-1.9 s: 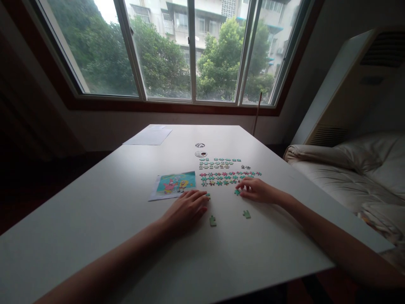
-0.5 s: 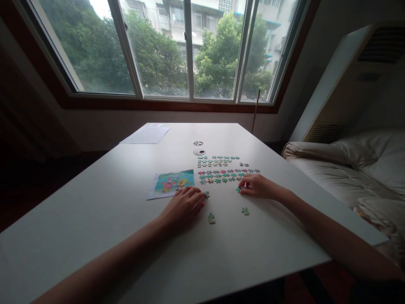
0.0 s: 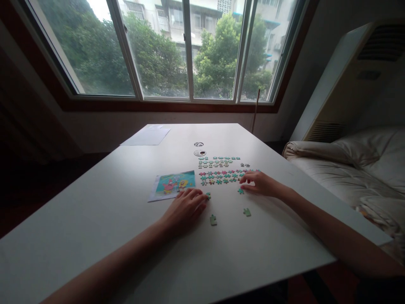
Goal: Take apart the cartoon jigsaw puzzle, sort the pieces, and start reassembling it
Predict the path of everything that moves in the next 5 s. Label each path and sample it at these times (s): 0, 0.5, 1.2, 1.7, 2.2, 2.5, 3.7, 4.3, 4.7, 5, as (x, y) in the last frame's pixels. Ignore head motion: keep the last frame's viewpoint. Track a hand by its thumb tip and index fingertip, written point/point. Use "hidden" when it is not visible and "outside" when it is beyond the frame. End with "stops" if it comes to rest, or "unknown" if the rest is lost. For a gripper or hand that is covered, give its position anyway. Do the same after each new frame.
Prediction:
green edge puzzle piece: (211, 162) (211, 162) (210, 161) (210, 159) (245, 184) (250, 189) stops
green edge puzzle piece: (230, 161) (230, 161) (230, 161) (230, 161) (230, 161) (230, 161) (230, 161) (252, 184) (257, 190) (257, 190)
right hand: (243, 188)/(241, 186) (223, 165)/(222, 165) (211, 162)/(211, 161) (211, 161)/(211, 159) (247, 185)/(245, 184) (251, 190)/(250, 189) (231, 164)/(231, 162) (253, 183)/(252, 183) (256, 184)/(255, 184) (239, 169)/(237, 169)

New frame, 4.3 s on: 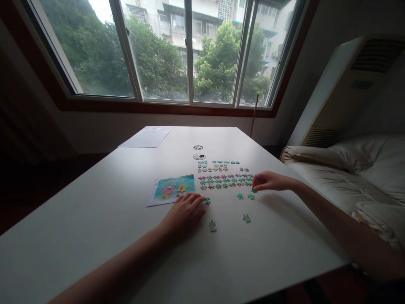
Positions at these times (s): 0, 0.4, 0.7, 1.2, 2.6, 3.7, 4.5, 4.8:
green edge puzzle piece: (225, 165) (225, 165) (225, 165) (224, 166) (261, 195) stops
left hand: (203, 210)/(207, 202) (203, 210)/(208, 202) (203, 210)/(208, 205) (201, 210)/(206, 205) (195, 170)/(197, 172) (203, 164)/(202, 162) stops
right hand: (255, 190)/(254, 189) (258, 191)/(257, 190) (240, 174)/(239, 174) (225, 167)/(223, 166) (262, 192)/(261, 192) (260, 187)/(259, 190) stops

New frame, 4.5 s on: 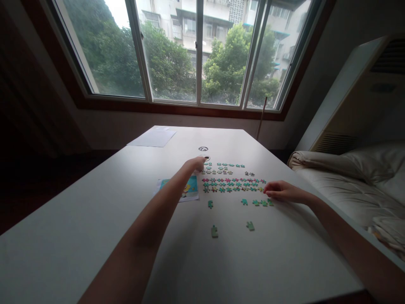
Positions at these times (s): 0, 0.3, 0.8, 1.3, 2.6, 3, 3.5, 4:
green edge puzzle piece: (203, 170) (205, 168) (226, 182) (232, 189) (261, 212) stops
green edge puzzle piece: (209, 169) (209, 169) (209, 169) (209, 169) (209, 169) (207, 169) (215, 164) (237, 190)
left hand: (208, 168)/(207, 165) (209, 166)/(208, 164) (225, 182)/(225, 180) (234, 192)/(231, 186) unknown
right hand: (267, 193)/(265, 196) (267, 193)/(264, 195) (240, 192)/(239, 194) (235, 192)/(236, 195) (258, 206)/(264, 209) (257, 198)/(265, 203) (252, 195)/(254, 198) (241, 193)/(240, 194)

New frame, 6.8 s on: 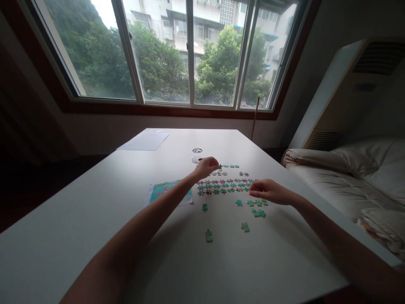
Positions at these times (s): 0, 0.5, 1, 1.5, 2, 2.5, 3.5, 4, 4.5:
green edge puzzle piece: (219, 167) (232, 193) (234, 194) (245, 179) (266, 205) (269, 213) stops
left hand: (219, 168)/(218, 167) (230, 194)/(228, 193) (234, 195)/(232, 194) (212, 171)/(218, 171) (214, 169)/(218, 170) (215, 169)/(213, 167) stops
right hand: (251, 194)/(252, 197) (236, 196)/(236, 199) (238, 196)/(238, 198) (250, 181)/(249, 184) (270, 206)/(271, 206) (272, 209)/(274, 210) (263, 199)/(266, 202) (260, 196)/(266, 200) (259, 197)/(264, 200)

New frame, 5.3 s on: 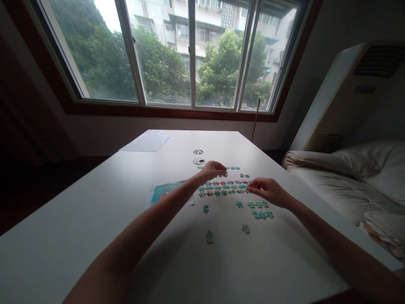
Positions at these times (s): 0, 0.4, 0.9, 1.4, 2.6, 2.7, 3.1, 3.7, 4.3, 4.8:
cartoon reference picture: (166, 192) (166, 192) (166, 192) (171, 197) (164, 241) (164, 241) (164, 241) (162, 243) (163, 244) (149, 231)
green edge puzzle piece: (226, 172) (241, 185) (249, 213) (261, 227) stops
left hand: (225, 173)/(225, 172) (241, 188)/(239, 184) (230, 203)/(233, 197) (157, 200)/(160, 191) (140, 222)/(142, 214) (142, 213)/(142, 207) (143, 220)/(147, 202) (145, 220)/(147, 201) stops
right hand: (248, 190)/(248, 191) (244, 192)/(242, 192) (252, 213)/(252, 215) (264, 220)/(266, 220) (261, 203)/(265, 206) (261, 203)/(264, 206) (260, 204)/(263, 206) (261, 206)/(266, 207) (250, 210)/(250, 209) (249, 214)/(250, 209)

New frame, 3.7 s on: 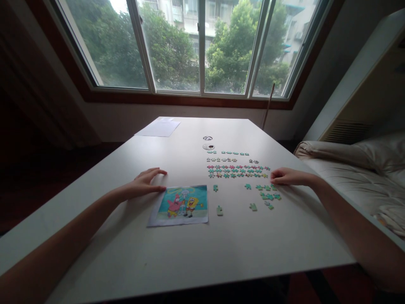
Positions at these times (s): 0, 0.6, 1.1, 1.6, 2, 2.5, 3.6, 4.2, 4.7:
cartoon reference picture: (181, 205) (183, 203) (173, 188) stops
teal corner puzzle piece: (215, 188) (215, 188) (215, 188) (215, 188) (215, 188) (215, 188) (215, 188) (216, 194) (218, 197)
green edge puzzle piece: (259, 187) (259, 187) (258, 186) (250, 181) (243, 183) (237, 190) (233, 188) (231, 193) (222, 194)
left hand: (165, 188)/(165, 174) (165, 187)/(165, 174) (166, 187)/(165, 174) (173, 180)/(173, 175) (208, 195)/(215, 186) (214, 203)/(218, 189) (217, 214)/(221, 202) (210, 214)/(217, 196) (210, 216)/(218, 200)
right hand: (271, 183)/(275, 185) (260, 185)/(259, 185) (258, 189)/(260, 186) (250, 182)/(250, 181) (244, 183)/(243, 182) (239, 188)/(242, 188) (243, 197)/(241, 197) (234, 193)/(233, 191) (222, 195)/(221, 193)

